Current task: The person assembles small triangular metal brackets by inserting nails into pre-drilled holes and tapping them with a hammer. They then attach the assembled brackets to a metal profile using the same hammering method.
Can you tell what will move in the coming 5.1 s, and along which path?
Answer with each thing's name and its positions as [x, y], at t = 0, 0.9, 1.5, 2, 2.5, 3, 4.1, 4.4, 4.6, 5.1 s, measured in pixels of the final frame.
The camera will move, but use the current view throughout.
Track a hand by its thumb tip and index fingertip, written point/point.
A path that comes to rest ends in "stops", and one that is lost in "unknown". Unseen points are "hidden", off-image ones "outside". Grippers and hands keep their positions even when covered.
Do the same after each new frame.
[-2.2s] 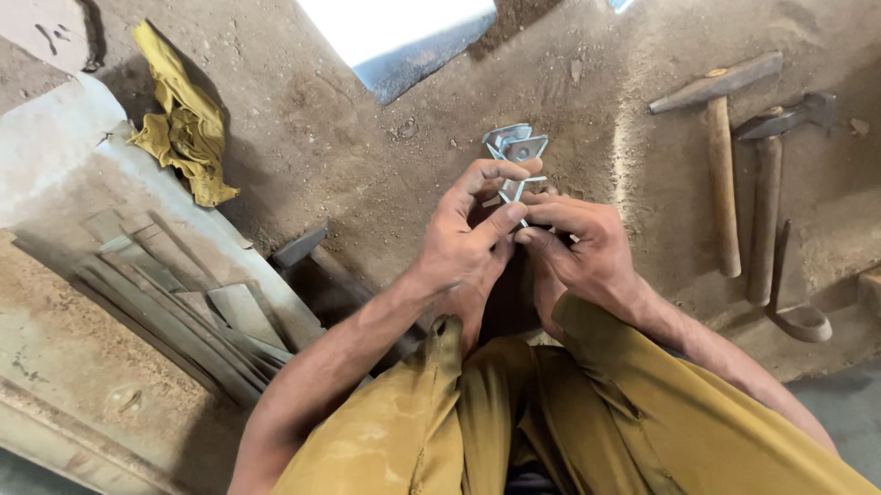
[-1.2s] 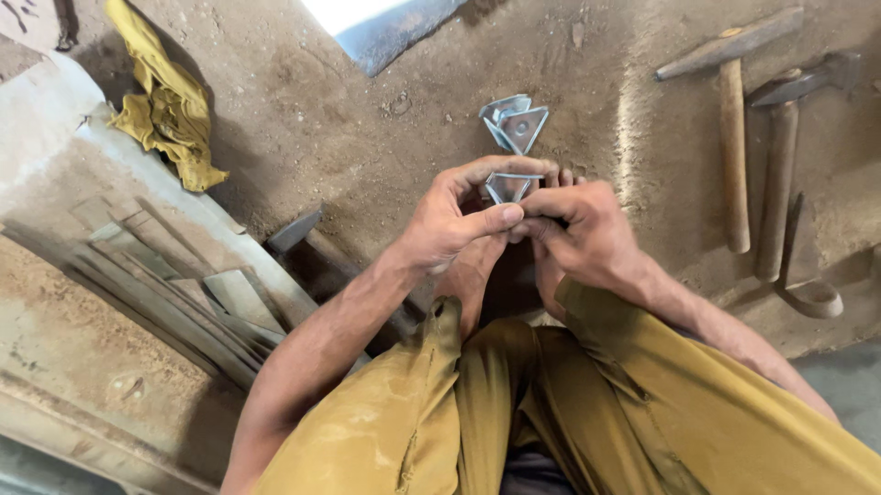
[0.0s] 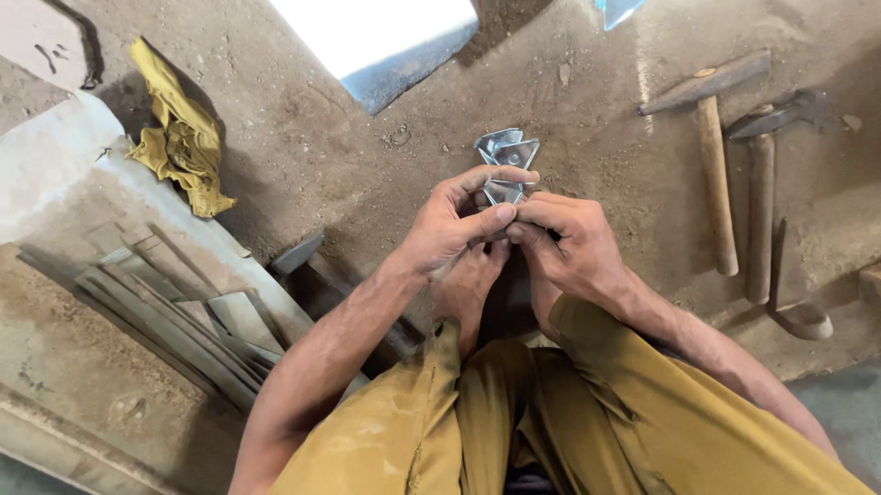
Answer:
bunch of triangular metal brackets: [502, 194] [489, 182] [452, 174] [502, 173] outside outside stops
stack of triangular metal brackets: [518, 154] [518, 154] [518, 154] [518, 154] [518, 154] [511, 154] [491, 185] [489, 187] [487, 192] [441, 172]
left hand: [509, 214]/[525, 181] [502, 200]/[512, 165] [474, 187]/[474, 156] [516, 185]/[522, 155] [494, 179]/[496, 149] [450, 153]/[452, 137] [489, 217]/[503, 171] [490, 215]/[499, 165] [496, 224]/[501, 160] [460, 192]/[453, 142]
right hand: [513, 229]/[508, 214] [498, 224]/[493, 199] [618, 112]/[610, 118] [505, 221]/[508, 204] [648, 42]/[652, 33] [497, 194]/[514, 178] [491, 237]/[482, 219] [494, 234]/[486, 219] [498, 232]/[493, 219] [526, 132]/[524, 125]

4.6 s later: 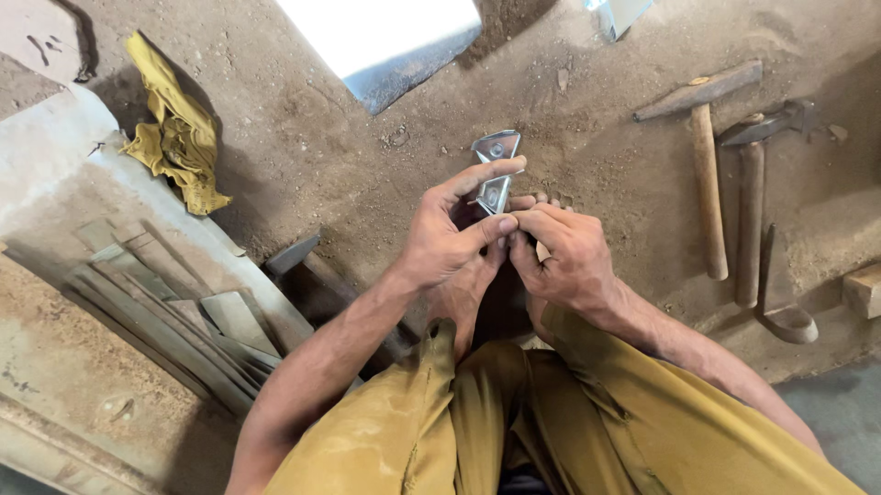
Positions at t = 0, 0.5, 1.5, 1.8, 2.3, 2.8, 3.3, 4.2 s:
stack of triangular metal brackets: [493, 195] [450, 176] [472, 187] [446, 179] [478, 186] [481, 184] [482, 185] [485, 202]
left hand: [513, 222]/[518, 165] [476, 193]/[469, 147] [487, 213]/[490, 163] [466, 198]/[465, 148] [485, 208]/[499, 167] [486, 205]/[502, 161] [490, 209]/[501, 159] [500, 235]/[510, 180]
right hand: [512, 230]/[508, 218] [540, 140]/[538, 133] [493, 224]/[488, 211] [545, 114]/[546, 104] [487, 224]/[479, 206] [485, 224]/[480, 209] [488, 225]/[482, 209] [503, 232]/[499, 220]

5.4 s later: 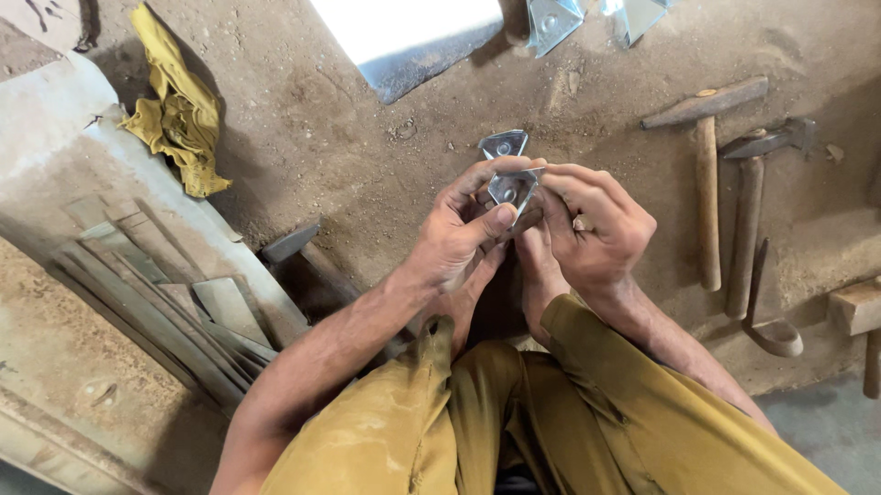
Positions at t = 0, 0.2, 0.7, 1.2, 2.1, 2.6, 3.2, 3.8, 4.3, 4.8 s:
stack of triangular metal brackets: [512, 191] [512, 188] [518, 196] [501, 185] [504, 192] hidden hidden [514, 313] [519, 313] [512, 229]
left hand: [508, 212]/[521, 164] [510, 211]/[522, 161] [519, 221]/[528, 177] [487, 189]/[499, 152] [517, 194]/[527, 149] [607, 185]/[623, 140] [565, 212]/[576, 168] [521, 352]/[542, 285] [534, 357]/[555, 278] [500, 240]/[531, 196]
right hand: [542, 186]/[552, 169] [537, 190]/[553, 162] [542, 187]/[559, 179] [537, 178]/[556, 176] [525, 187]/[541, 184] [545, 172]/[547, 175] [534, 212]/[545, 224] [547, 306]/[559, 295] [541, 291]/[564, 291] [541, 247]/[563, 216]

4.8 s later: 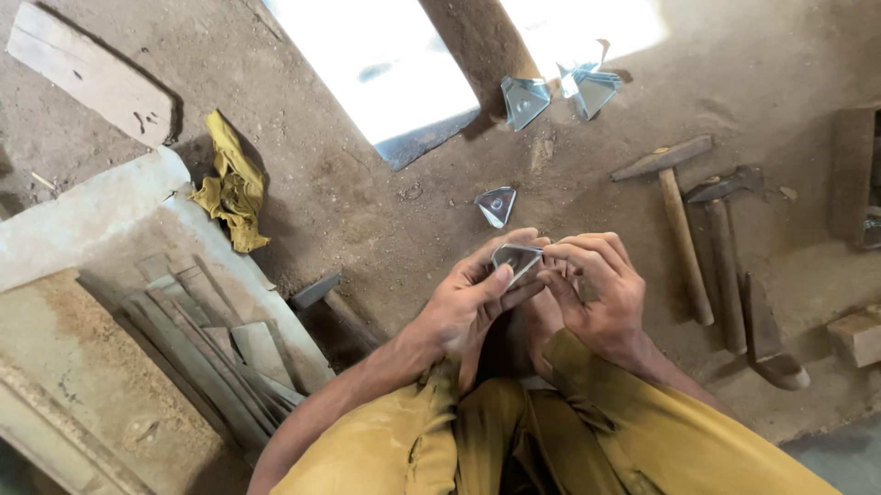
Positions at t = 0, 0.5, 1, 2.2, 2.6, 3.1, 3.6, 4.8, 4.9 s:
stack of triangular metal brackets: [516, 261] [512, 245] [515, 240] [509, 243] [510, 248] [509, 255] [504, 257] [504, 242] [477, 240]
left hand: [507, 269]/[529, 237] [507, 248]/[526, 220] [514, 251]/[528, 225] [512, 250]/[524, 225] [517, 260]/[527, 233] [521, 269]/[531, 239] [521, 274]/[531, 244] [502, 263]/[507, 234] [495, 251]/[496, 221]
right hand: [540, 274]/[552, 248] [536, 257]/[552, 222] [516, 280]/[516, 258] [516, 277]/[512, 264] [519, 283]/[515, 266] [521, 282]/[515, 268] [520, 287]/[505, 265] [533, 265]/[533, 259] [553, 227]/[551, 214]

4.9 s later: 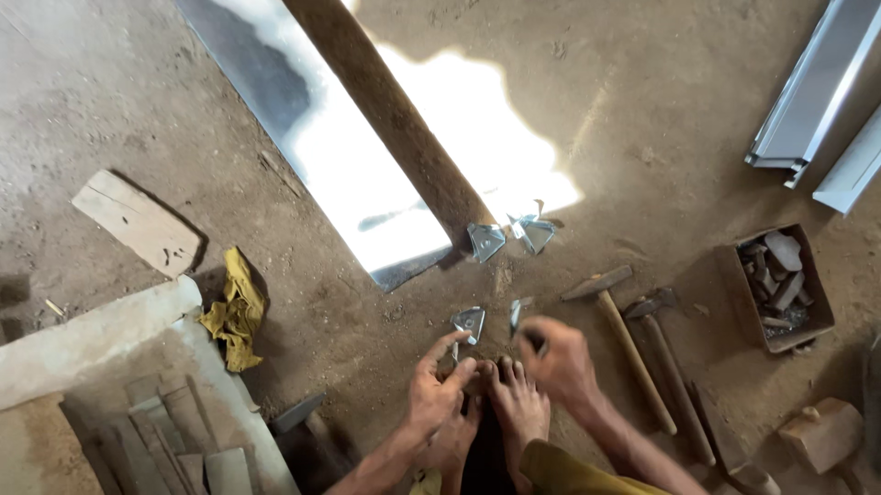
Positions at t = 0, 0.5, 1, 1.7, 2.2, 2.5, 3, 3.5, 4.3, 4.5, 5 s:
stack of triangular metal brackets: [468, 323] [468, 323] [468, 323] [462, 346] [460, 349] [448, 339] [466, 352] [449, 335] [449, 340] [463, 344] [506, 279]
left hand: [472, 363]/[472, 337] [460, 340]/[461, 318] [438, 337]/[428, 316] [468, 357]/[472, 328] [466, 362]/[468, 335] [457, 349]/[455, 322] [471, 364]/[479, 336] [459, 346]/[457, 318] [459, 352]/[457, 325] [472, 357]/[473, 332] [482, 309]/[453, 258]
right hand: [521, 341]/[518, 330] [465, 371]/[465, 354] [477, 320]/[488, 300] [474, 380]/[469, 372] [492, 371]/[485, 367] [505, 304]/[508, 287] [477, 380]/[473, 375] [506, 320]/[514, 288] [520, 316]/[524, 294] [479, 376]/[479, 356] [501, 304]/[502, 291]

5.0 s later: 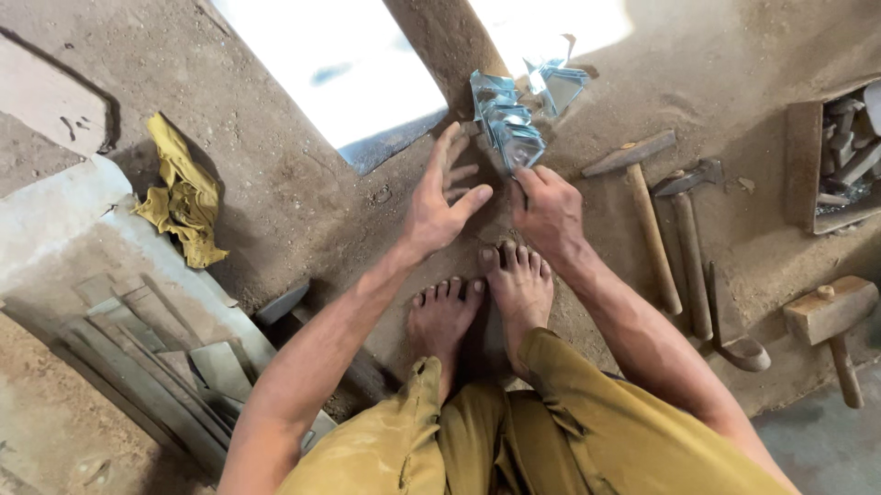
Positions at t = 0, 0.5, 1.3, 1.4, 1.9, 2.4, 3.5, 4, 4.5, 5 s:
bunch of triangular metal brackets: [557, 85] [557, 65] [566, 57] [568, 57] [642, 81] [500, 78] [513, 98] stops
bunch of triangular metal brackets: [504, 118] [509, 94] [521, 103] [523, 104] [604, 24] [611, 54] stops
crumpled yellow cloth: [180, 199] [180, 199] [180, 199] [180, 199] [180, 199] [180, 199] [169, 442] [184, 470] hidden hidden
flat pale wooden board: [48, 96] [48, 96] [48, 96] [48, 96] [48, 96] [48, 96] [48, 96] outside hidden hidden
left hand: [488, 192]/[452, 124] [513, 121]/[477, 75] [511, 108]/[504, 63] [513, 104]/[510, 62] outside [445, 203]/[437, 193] [186, 390]/[195, 391] [47, 68]/outside outside [289, 170]/[278, 132]
right hand: [512, 183]/[513, 167] [520, 56]/[543, 11] [537, 37]/[562, 16] [532, 43]/[563, 12] [618, 80]/[654, 45] [479, 91]/[505, 59] [563, 230]/[574, 216] [603, 226]/[615, 211] [617, 222]/[626, 210] [855, 72]/outside

